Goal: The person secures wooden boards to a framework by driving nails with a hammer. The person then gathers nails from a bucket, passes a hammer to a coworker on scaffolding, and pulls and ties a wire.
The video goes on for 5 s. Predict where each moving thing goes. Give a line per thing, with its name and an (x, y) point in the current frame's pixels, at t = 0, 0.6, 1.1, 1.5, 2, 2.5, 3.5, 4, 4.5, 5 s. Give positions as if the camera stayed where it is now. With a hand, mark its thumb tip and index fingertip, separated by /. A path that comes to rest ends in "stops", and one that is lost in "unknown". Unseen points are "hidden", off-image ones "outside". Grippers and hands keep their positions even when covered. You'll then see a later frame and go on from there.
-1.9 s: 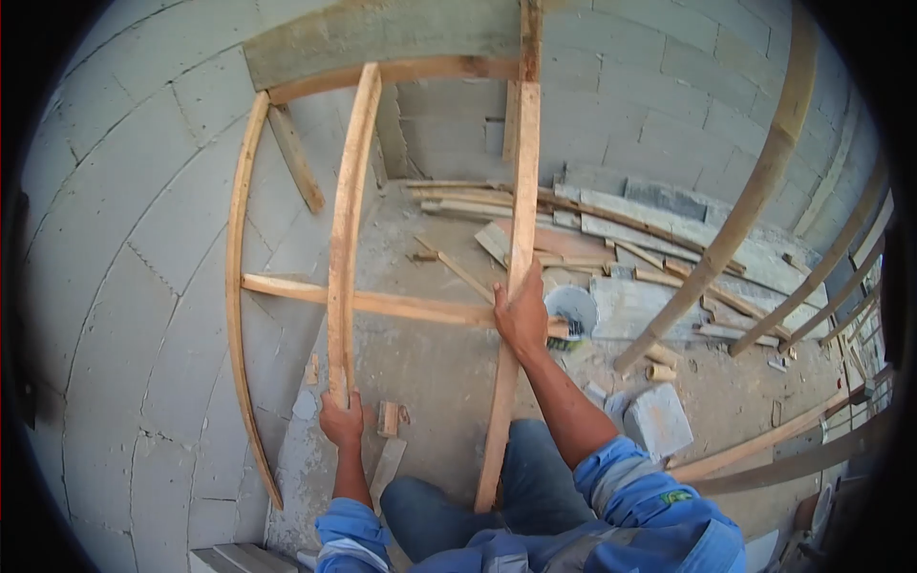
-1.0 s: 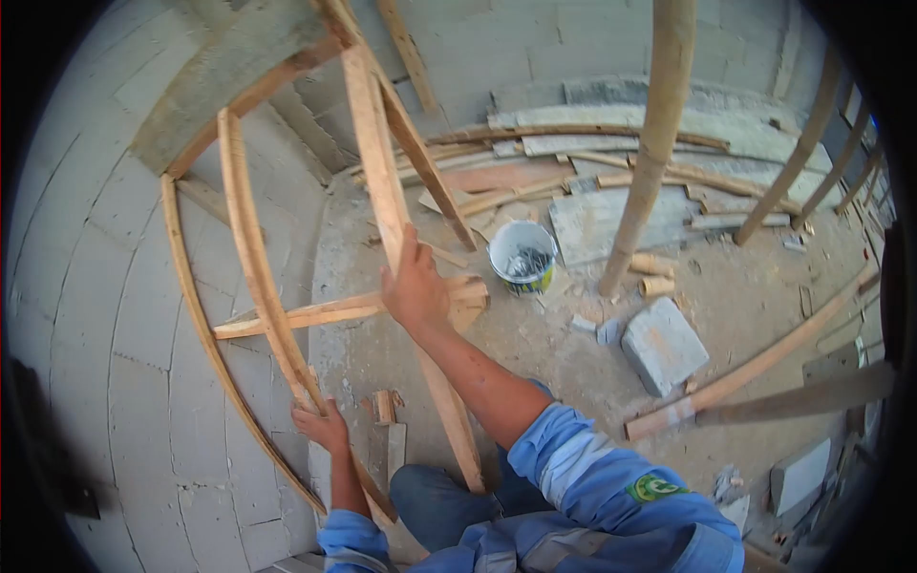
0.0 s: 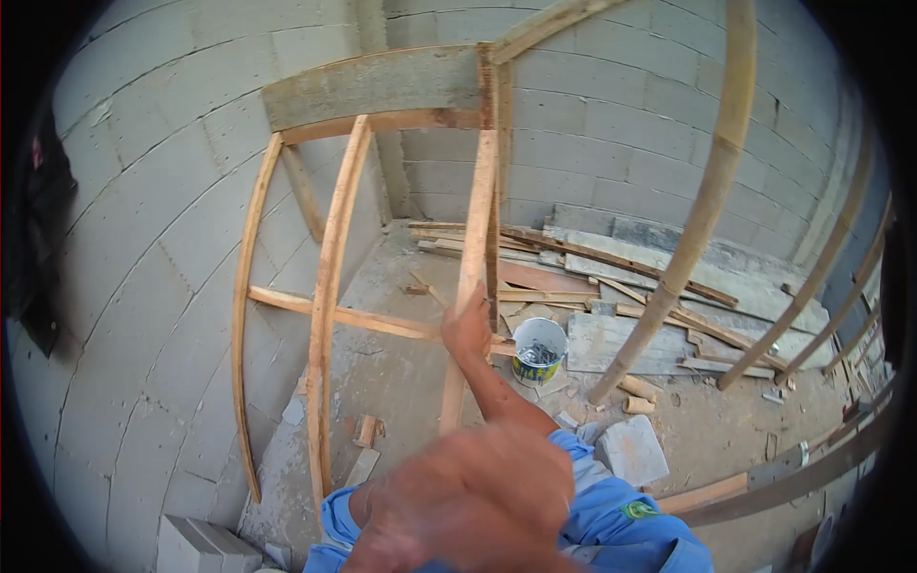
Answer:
left hand: outside (467, 382)/(446, 383) stops
right hand: (450, 310)/(486, 283) (448, 311)/(485, 285) (489, 472)/(516, 448) (498, 475)/(521, 458) (505, 483)/(536, 464) (512, 486)/(535, 472) (517, 486)/(539, 466) (513, 478)/(538, 463) (508, 475)/(537, 459) (502, 472)/(535, 457)

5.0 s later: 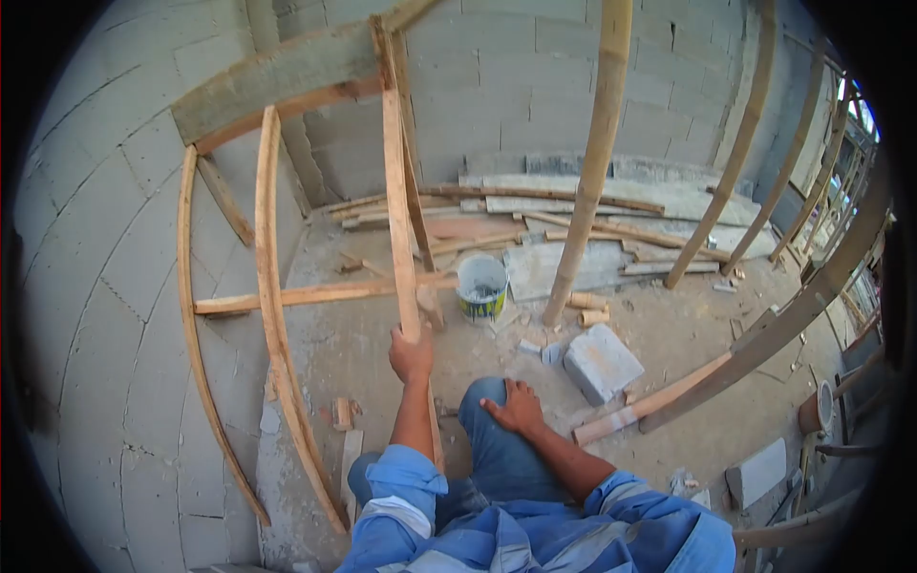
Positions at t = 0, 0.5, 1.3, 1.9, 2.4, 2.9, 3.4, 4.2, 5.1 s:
white bucket of nails: (481, 285) (481, 285) (488, 303) (529, 367) stops
right hand: (483, 402)/(510, 381) (488, 373)/(497, 374) (504, 320)/(498, 325) (553, 373)/(560, 381) (523, 386)/(523, 387) (530, 377)/(526, 376) (525, 394)/(521, 394) stops

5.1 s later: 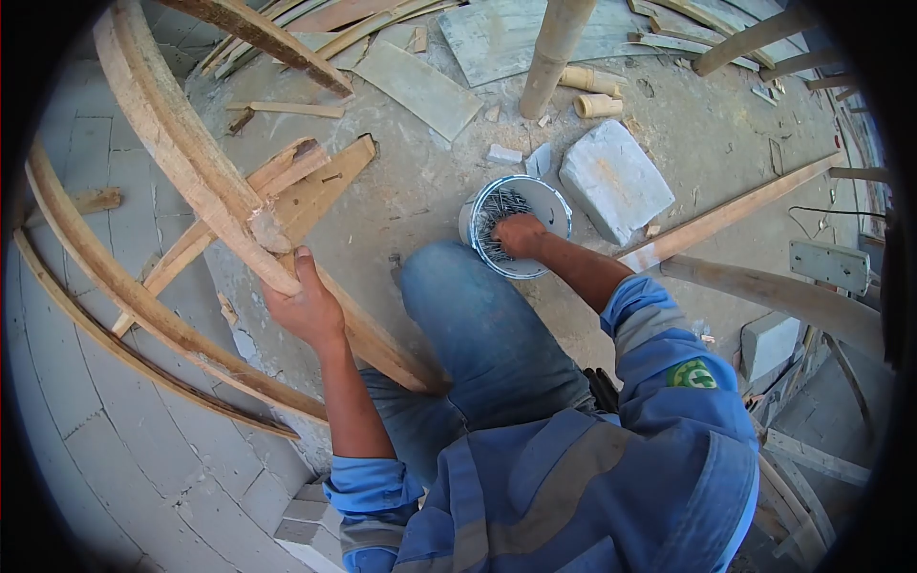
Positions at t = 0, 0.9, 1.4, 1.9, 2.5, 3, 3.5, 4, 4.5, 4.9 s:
bunch of nails: hidden (488, 218) (505, 208) (537, 216) (538, 222) (515, 275) (508, 290) (477, 314) (476, 319) (445, 323)
left hand: (302, 249)/(285, 250) (302, 250)/(286, 253) (301, 252)/(274, 257) (455, 274)/(413, 244) (514, 215)/(509, 211) (507, 253)/(517, 248) (503, 288)/(500, 270) (451, 288)/(453, 279) (458, 293)/(464, 288) (425, 299)/(433, 291)
right hand: (504, 240)/(504, 243) (490, 227)/(501, 230) (503, 218)/(506, 228) (532, 221)/(538, 235) (553, 222)/(552, 235) (528, 273)/(526, 257) (527, 301)/(516, 283) (484, 329)/(474, 307) (482, 322)/(482, 307) (500, 282)/(491, 281)

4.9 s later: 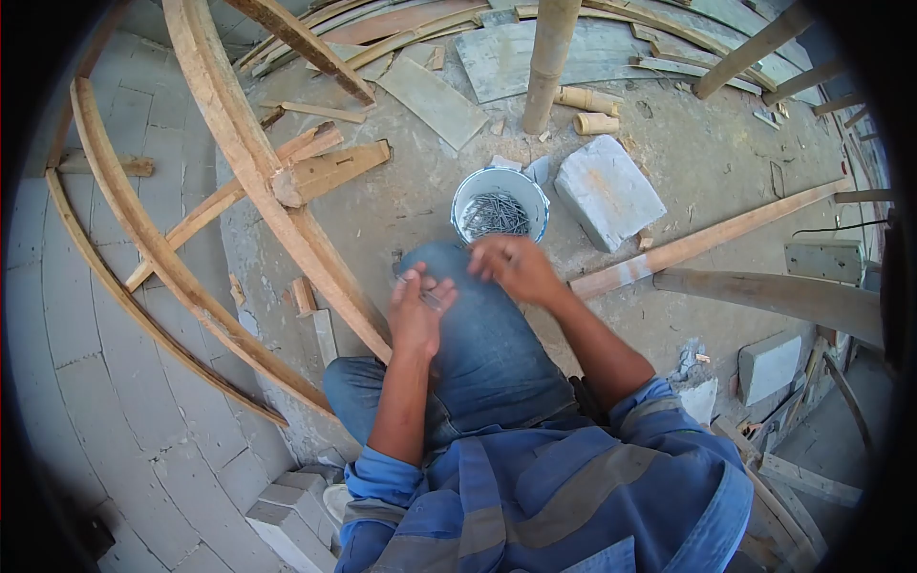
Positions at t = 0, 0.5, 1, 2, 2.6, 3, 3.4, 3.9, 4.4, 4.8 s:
white bucket of nails: (499, 209) (499, 209) (499, 209) (499, 209) (499, 209) (499, 209) (499, 209) (498, 214) (459, 181) (459, 181)
claw hammer: (418, 264) (418, 264) (418, 264) (418, 264) (418, 264) (418, 264) (418, 264) (418, 264) (418, 264) (441, 273)
bunch of nails: (428, 297) hidden hidden hidden hidden (462, 284) (468, 282) (410, 312) (394, 343) (357, 373)
left hand: (413, 271)/(421, 267) (394, 272)/(390, 268) (397, 272)/(391, 269) (396, 275)/(387, 273) (429, 252)/(443, 252) (447, 237)/(470, 236) (439, 238)/(477, 234) (381, 279)/(396, 279) (367, 312)/(385, 310) (323, 347)/(336, 335)
right hand: (479, 258)/(472, 258) (491, 226)/(489, 222) (483, 237)/(483, 233) (515, 178)/(504, 184) (529, 170)/(528, 191) (512, 196)/(512, 214) (502, 209)/(513, 200) (514, 239)/(511, 251) (463, 237)/(472, 229) (448, 289)/(451, 274)

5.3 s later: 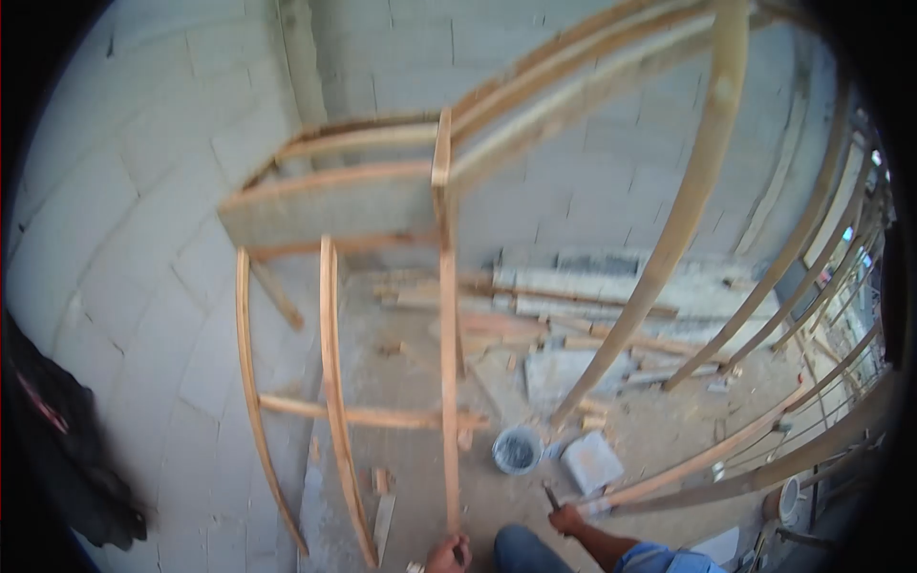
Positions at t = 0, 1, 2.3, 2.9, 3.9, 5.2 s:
claw hammer: (555, 503) (707, 289) (633, 13) outside outside outside
bunch of nails: (458, 553) hidden (626, 186) (649, 32) outside outside
left hand: (451, 538)/(457, 539) (596, 344)/(602, 343) (623, 151)/(638, 161) (591, 147)/(613, 173) (577, 116)/(549, 88) (575, 113)/(550, 96)
right hand: (547, 519)/(556, 525) (632, 370)/(629, 345) (627, 185)/(632, 187) (655, 36)/(661, 51) outside outside

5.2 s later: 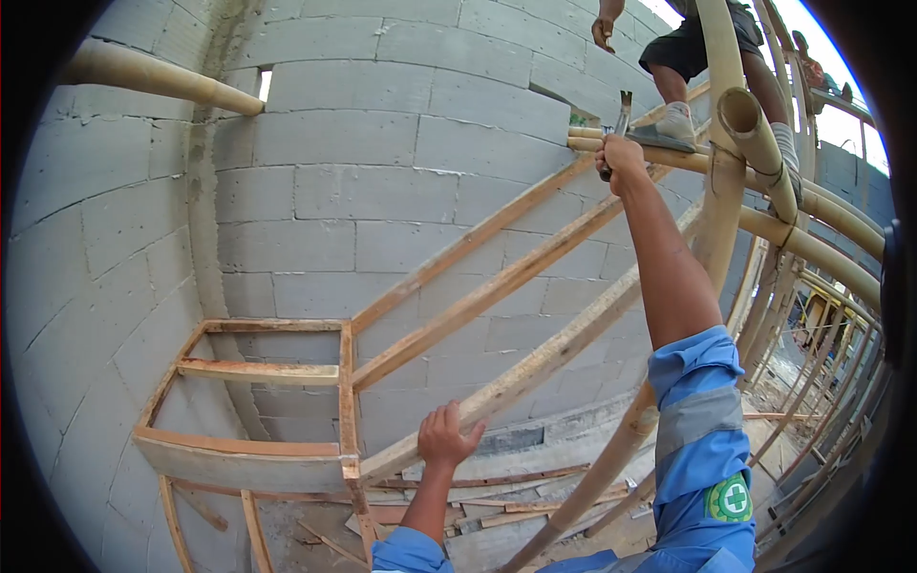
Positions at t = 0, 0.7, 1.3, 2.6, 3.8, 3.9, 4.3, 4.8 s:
claw hammer: (618, 133) (621, 99) (593, 107) hidden hidden hidden hidden hidden
bunch of nails: (606, 136) (611, 97) hidden hidden hidden hidden hidden hidden
left hand: (483, 421)/(458, 403) (484, 420)/(459, 402) (482, 417)/(457, 401) (480, 425)/(459, 401) outside outside outside outside
right hand: (603, 138)/(599, 143) (609, 101)/(605, 104) (586, 91)/(582, 94) (562, 378)/(559, 372) outside outside outside outside

